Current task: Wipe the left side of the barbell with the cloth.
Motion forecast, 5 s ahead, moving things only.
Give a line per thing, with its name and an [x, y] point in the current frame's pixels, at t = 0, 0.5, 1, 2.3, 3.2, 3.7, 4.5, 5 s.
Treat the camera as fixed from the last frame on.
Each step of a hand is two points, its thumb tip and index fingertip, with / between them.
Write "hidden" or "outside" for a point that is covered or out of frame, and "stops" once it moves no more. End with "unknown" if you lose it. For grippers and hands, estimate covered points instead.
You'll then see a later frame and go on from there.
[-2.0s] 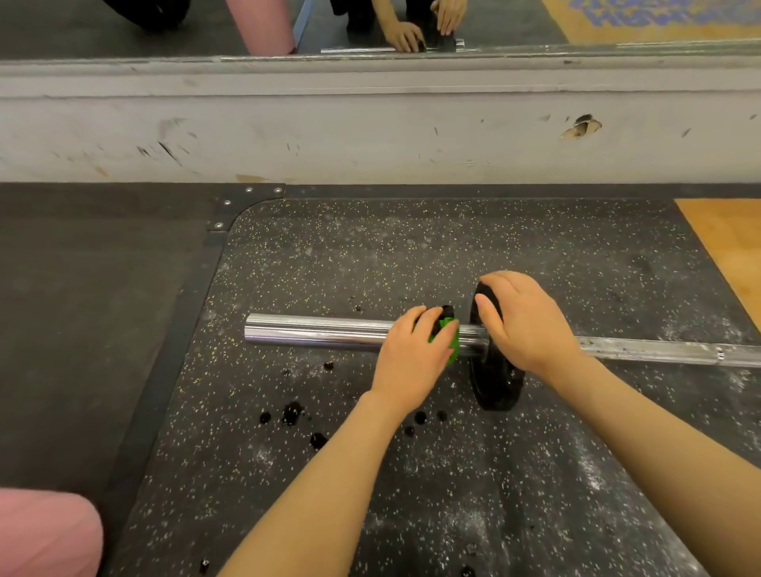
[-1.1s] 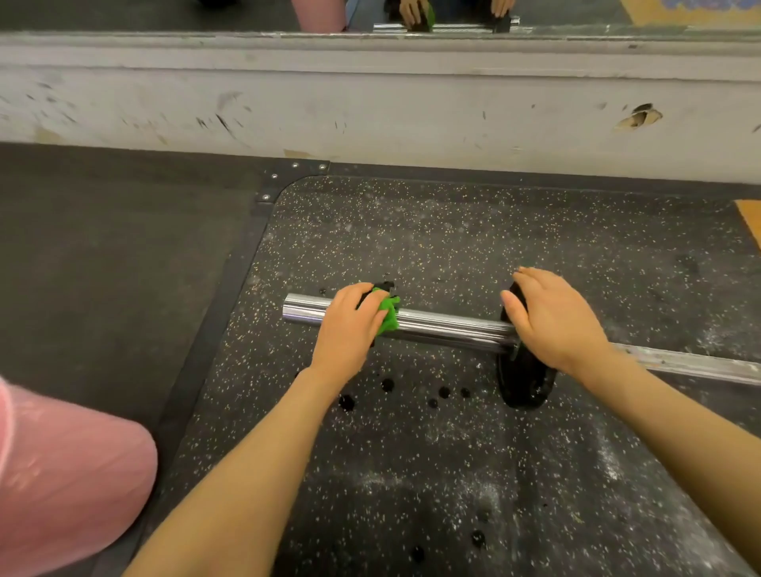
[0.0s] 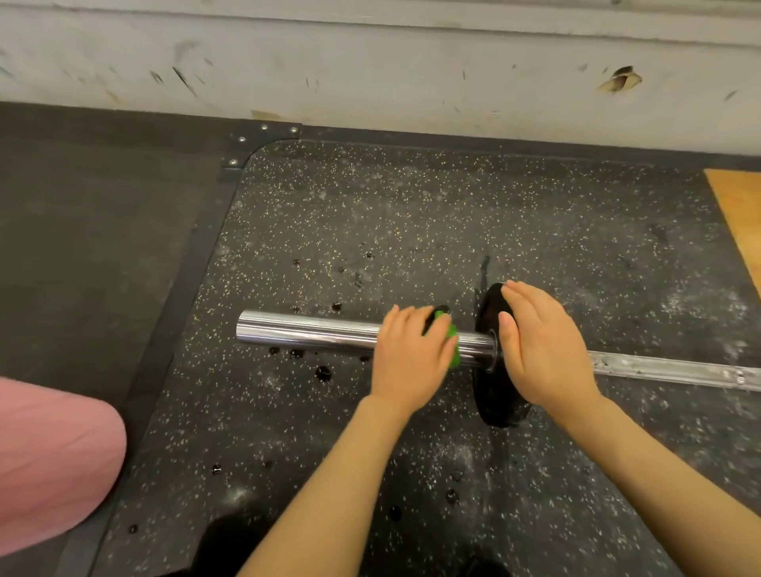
green and black cloth: [446, 337] [421, 339] [429, 348] [557, 337] [514, 318] [501, 288] [504, 279] [507, 299]
steel barbell with black plates: [499, 353] [500, 356] [499, 360] [524, 367] [518, 355] [507, 340] [507, 316] [507, 299]
left hand: [448, 336]/[440, 323] [423, 344]/[416, 326] [431, 346]/[421, 332] [555, 333]/[550, 306] [464, 323]/[458, 289] [443, 329]/[437, 311] [447, 296]/[436, 286] [448, 273]/[442, 261]
right hand: [503, 311]/[508, 293] [506, 315]/[509, 295] [506, 330]/[510, 303] [597, 346]/[594, 324] [521, 315]/[521, 286] [487, 286]/[499, 258] [485, 279]/[499, 250] [493, 309]/[505, 275]

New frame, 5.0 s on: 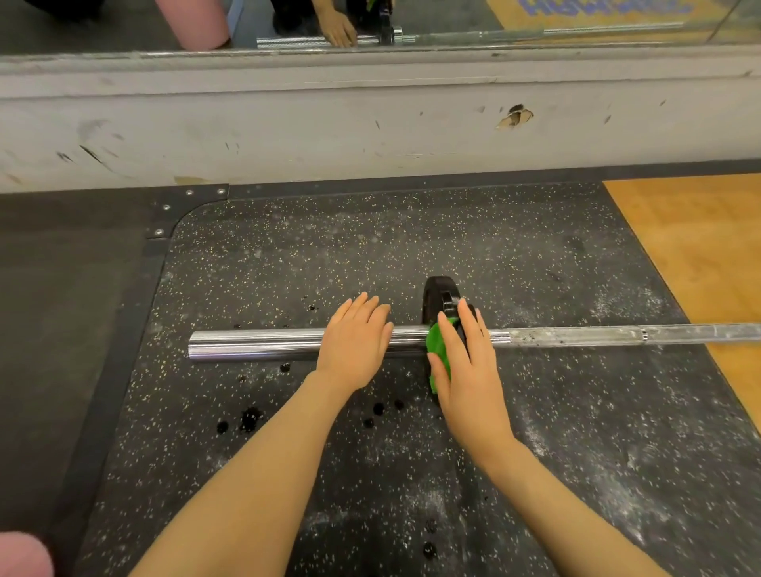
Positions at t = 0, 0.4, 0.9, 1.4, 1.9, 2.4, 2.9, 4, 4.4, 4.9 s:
green and black cloth: [442, 341] [435, 292] [437, 314] [433, 284] [431, 258] [432, 262] [429, 255] [428, 233] [429, 241] [431, 242]
steel barbell with black plates: [445, 339] [442, 320] [438, 312] [434, 290] [433, 276] [434, 254] [433, 242] [432, 229] stops
left hand: [387, 320]/[382, 306] [386, 295]/[383, 276] [384, 313]/[378, 296] [371, 302]/[369, 279] [373, 281]/[372, 255] [375, 257]/[374, 234] [376, 238]/[377, 220] [368, 245]/[365, 225] [368, 233]/[368, 210] [370, 225]/[369, 206]
right hand: [431, 354]/[437, 317] [426, 291]/[432, 261] [427, 317]/[433, 283] [425, 289]/[435, 257] [423, 258]/[430, 229] [426, 259]/[434, 233] [419, 263]/[433, 227] [417, 241]/[437, 205] [416, 249]/[437, 214] [423, 252]/[443, 214]

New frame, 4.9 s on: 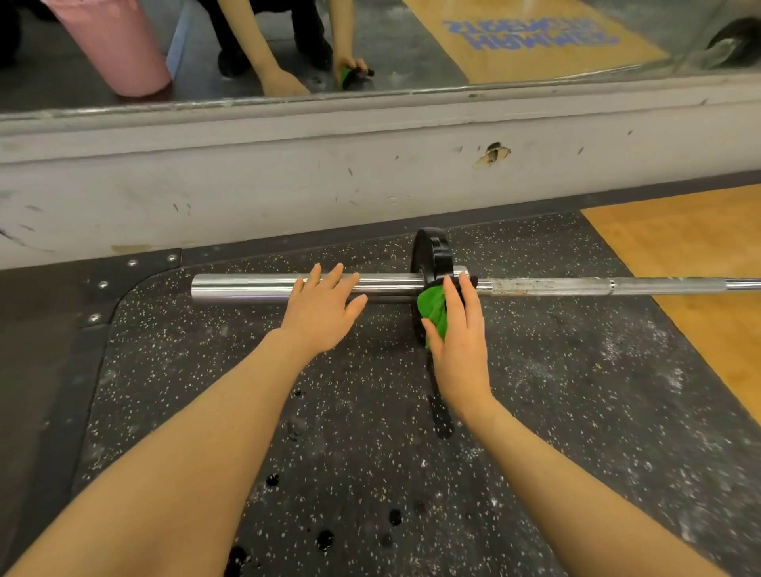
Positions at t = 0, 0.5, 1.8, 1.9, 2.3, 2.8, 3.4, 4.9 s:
green and black cloth: [435, 308] [573, 314] [458, 292] [454, 289] [453, 301] [486, 301] [512, 300] [471, 321]
steel barbell with black plates: [434, 284] [432, 294] [442, 295] [439, 295] [438, 295] [439, 293] [440, 294] [450, 340]
left hand: [361, 293]/[355, 268] [439, 261]/[437, 225] [449, 245]/[439, 235] [453, 244]/[440, 236] [452, 244]/[439, 235] [448, 243]/[439, 232] [452, 243]/[440, 233] [454, 270]/[444, 272]
right hand: [427, 320]/[446, 276] [559, 317]/[582, 268] [460, 284]/[452, 277] [453, 272]/[448, 280] [457, 313]/[455, 284] [493, 294]/[489, 287] [517, 287]/[517, 296] [472, 305]/[463, 308]

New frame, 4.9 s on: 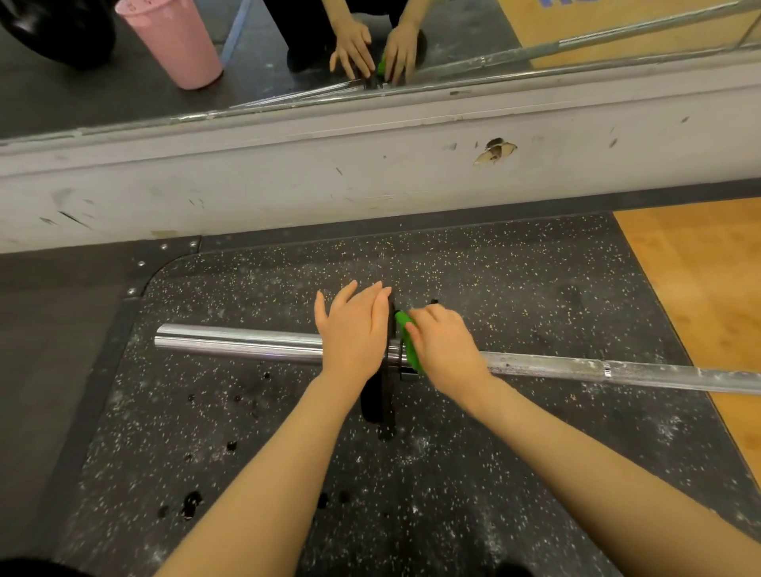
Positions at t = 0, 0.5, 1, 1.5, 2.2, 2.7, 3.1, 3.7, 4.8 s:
green and black cloth: [409, 337] [397, 341] [399, 348] [400, 355] [403, 373] [446, 388] [458, 424] [389, 446] [418, 453]
steel barbell with black plates: [378, 355] [381, 370] [380, 371] [378, 372] [379, 371] [377, 391] [371, 441] [374, 485] [372, 498]
left hand: [377, 290]/[387, 286] [374, 331]/[383, 311] [374, 333]/[384, 312] [375, 336]/[384, 314] [373, 308]/[383, 302] [366, 342]/[379, 326] [348, 428]/[368, 399] [358, 456]/[369, 418] [356, 436]/[364, 402]
right hand: [408, 322]/[408, 322] [394, 339]/[399, 348] [398, 343]/[401, 350] [398, 366]/[402, 349] [396, 363]/[404, 335] [446, 380]/[457, 350] [460, 419]/[466, 384] [390, 461]/[393, 439] [421, 431]/[418, 432]

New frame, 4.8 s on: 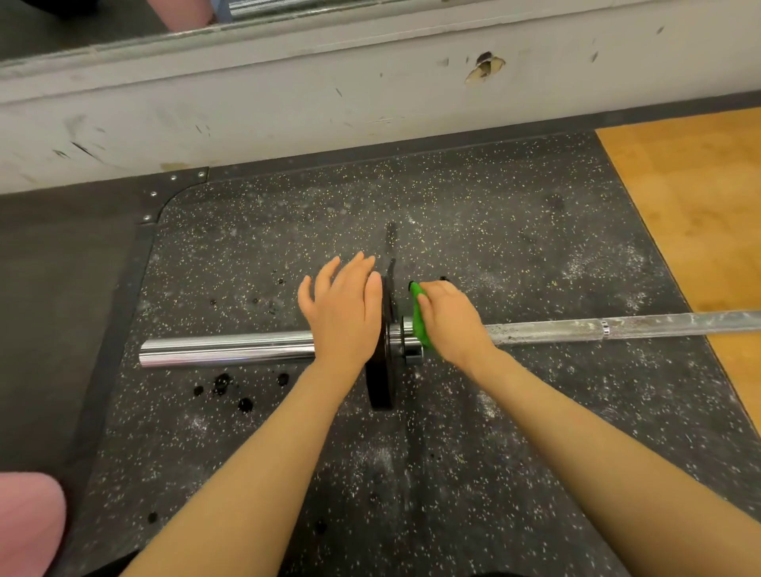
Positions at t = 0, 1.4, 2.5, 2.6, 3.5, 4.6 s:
green and black cloth: [420, 313] [411, 389] [468, 364] [458, 362] [509, 309] [500, 323]
steel barbell with black plates: [382, 340] [384, 389] [389, 380] [390, 380] [383, 323] [379, 327]
left hand: [369, 271]/[373, 260] [380, 313]/[388, 335] [421, 327]/[411, 323] [425, 339]/[413, 334] [462, 248]/[462, 244] [439, 293]/[433, 280]
right hand: [422, 291]/[419, 299] [410, 383]/[409, 360] [473, 364]/[467, 341] [462, 366]/[457, 347] [510, 312]/[510, 285] [505, 323]/[499, 300]

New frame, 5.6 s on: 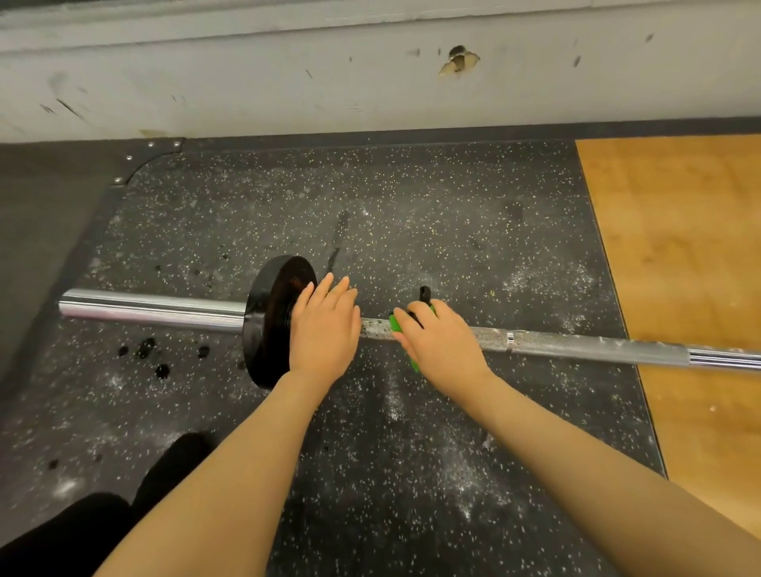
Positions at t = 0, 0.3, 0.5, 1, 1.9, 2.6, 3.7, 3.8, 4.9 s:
green and black cloth: [404, 334] [443, 341] [443, 340] [446, 344] [378, 420] [392, 422] [421, 454] [435, 460] [529, 387]
steel barbell with black plates: [283, 321] [282, 322] [283, 322] [278, 336] [259, 415] [260, 419] [257, 446] [256, 452] [264, 388]
left hand: [353, 307]/[349, 292] [352, 307]/[348, 292] [355, 302]/[348, 284] [356, 324]/[344, 302] [337, 385]/[332, 355] [339, 397]/[335, 368] [336, 424]/[331, 397] [336, 433]/[330, 406] [348, 346]/[343, 332]
right hand: [399, 329]/[404, 312] [441, 332]/[447, 317] [442, 338]/[447, 319] [442, 338]/[449, 315] [373, 417]/[379, 389] [386, 414]/[395, 391] [413, 441]/[424, 430] [428, 441]/[437, 434] [525, 377]/[529, 347]

